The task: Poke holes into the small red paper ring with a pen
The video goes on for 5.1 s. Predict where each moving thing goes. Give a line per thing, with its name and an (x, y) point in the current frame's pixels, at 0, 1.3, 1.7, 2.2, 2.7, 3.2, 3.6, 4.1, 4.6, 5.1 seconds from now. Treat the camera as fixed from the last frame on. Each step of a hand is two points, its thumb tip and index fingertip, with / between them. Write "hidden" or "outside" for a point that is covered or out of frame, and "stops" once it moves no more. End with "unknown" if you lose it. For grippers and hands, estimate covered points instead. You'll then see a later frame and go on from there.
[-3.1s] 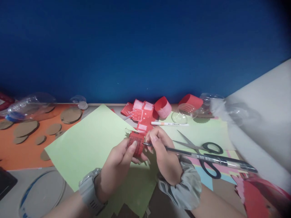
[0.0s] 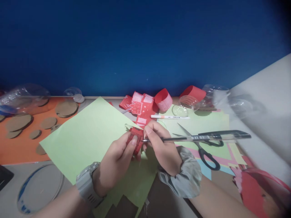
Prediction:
small red paper ring: (137, 139) (137, 139) (136, 139) (136, 139) (136, 139) (136, 139) (136, 139) (132, 132) (137, 139) (137, 139)
black pen with clear barrel: (193, 138) (192, 139) (191, 139) (194, 142) (195, 143) (194, 143) (192, 142) (211, 153) (204, 149) (203, 149)
left hand: (137, 137)/(138, 151) (137, 137)/(138, 151) (136, 137)/(137, 151) (137, 137)/(137, 151) (136, 137)/(136, 151) (137, 136)/(137, 150) (137, 136)/(137, 151) (134, 132)/(139, 136) (136, 135)/(137, 151) (137, 135)/(138, 150)
right hand: (146, 126)/(148, 139) (143, 130)/(150, 143) (142, 131)/(150, 143) (142, 132)/(150, 144) (141, 133)/(149, 145) (141, 132)/(149, 144) (141, 132)/(150, 144) (154, 127)/(155, 139) (148, 130)/(148, 141) (147, 130)/(149, 141)

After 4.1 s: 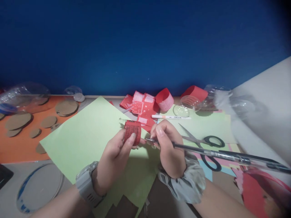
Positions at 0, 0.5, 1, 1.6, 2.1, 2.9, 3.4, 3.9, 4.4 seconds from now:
small red paper ring: (133, 132) (138, 139) stops
black pen with clear barrel: (214, 154) (206, 150) (205, 150) (203, 149) (204, 152) (204, 151) (204, 152) (205, 154) (205, 157)
left hand: (134, 132)/(140, 136) (136, 135)/(137, 151) (138, 135)/(138, 150) (138, 136)/(137, 151) stops
right hand: (155, 127)/(156, 139) (149, 129)/(149, 141) (148, 130)/(150, 141) (146, 132)/(148, 142) (145, 133)/(147, 143) (147, 132)/(149, 142) (145, 133)/(148, 144) (144, 133)/(149, 145) (144, 135)/(148, 147)

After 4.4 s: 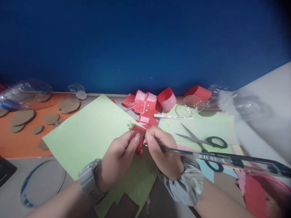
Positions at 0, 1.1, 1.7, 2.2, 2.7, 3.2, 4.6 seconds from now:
black pen with clear barrel: (209, 157) (211, 162) (211, 161) (209, 167) (207, 167) (211, 166) (208, 149)
right hand: (146, 134)/(150, 146) (148, 133)/(152, 144) (148, 134)/(152, 145) (145, 136)/(150, 151) (145, 134)/(147, 151) (145, 134)/(148, 150) (150, 131)/(153, 143)

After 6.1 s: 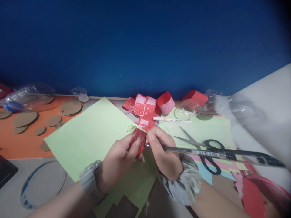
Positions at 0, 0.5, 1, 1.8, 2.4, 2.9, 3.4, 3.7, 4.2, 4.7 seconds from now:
black pen with clear barrel: (207, 153) (206, 156) (205, 156) (205, 158) (206, 154) (221, 163) (206, 148) (202, 144) stops
left hand: (141, 138)/(139, 153) (141, 139)/(138, 153) (141, 139)/(138, 154) (141, 139)/(138, 153) (141, 139)/(138, 154) (140, 135)/(146, 141) (141, 138)/(142, 152) (141, 139)/(142, 151) (141, 140)/(140, 152) (141, 140)/(139, 153)
right hand: (149, 134)/(151, 145) (148, 135)/(151, 146) (147, 135)/(150, 147) (145, 138)/(149, 150) (146, 136)/(149, 147) (159, 131)/(157, 145) (151, 129)/(152, 143) (150, 130)/(153, 143) (149, 134)/(152, 144) (150, 133)/(152, 145)

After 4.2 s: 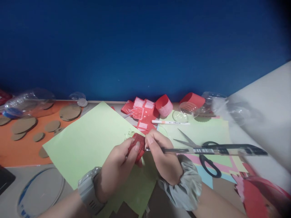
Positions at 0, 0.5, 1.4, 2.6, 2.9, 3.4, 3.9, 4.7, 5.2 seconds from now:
black pen with clear barrel: (201, 151) (201, 150) (202, 152) (202, 153) (201, 154) (215, 159) (209, 152) (202, 146) (203, 148)
left hand: (140, 144)/(139, 157) (140, 144)/(138, 158) (139, 143)/(139, 157) (140, 144)/(138, 159) (140, 143)/(138, 157) (140, 141)/(147, 146) (141, 143)/(141, 160) (141, 144)/(140, 158) (141, 143)/(139, 157)
right hand: (148, 138)/(151, 149) (148, 137)/(151, 149) (147, 138)/(150, 150) (145, 139)/(149, 151) (145, 140)/(150, 153) (157, 132)/(157, 147) (153, 133)/(154, 148) (150, 133)/(154, 148) (150, 134)/(153, 149)

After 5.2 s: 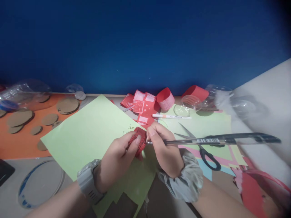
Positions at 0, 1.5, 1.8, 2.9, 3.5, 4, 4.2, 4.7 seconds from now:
small red paper ring: (140, 139) (140, 139) (139, 139) (139, 139) (135, 133) (141, 143) stops
black pen with clear barrel: (206, 140) (208, 149) (208, 151) (207, 154) (218, 148) (215, 150) (210, 137) (210, 135)
left hand: (141, 137)/(139, 151) (141, 137)/(138, 151) (141, 137)/(138, 151) (140, 137)/(138, 151) (137, 134)/(144, 141) (141, 137)/(141, 156) stops
right hand: (150, 127)/(154, 142) (148, 132)/(151, 143) (148, 133)/(152, 145) (146, 134)/(150, 147) (165, 122)/(163, 136) (158, 128)/(157, 143) (159, 124)/(158, 140) (157, 125)/(157, 141)

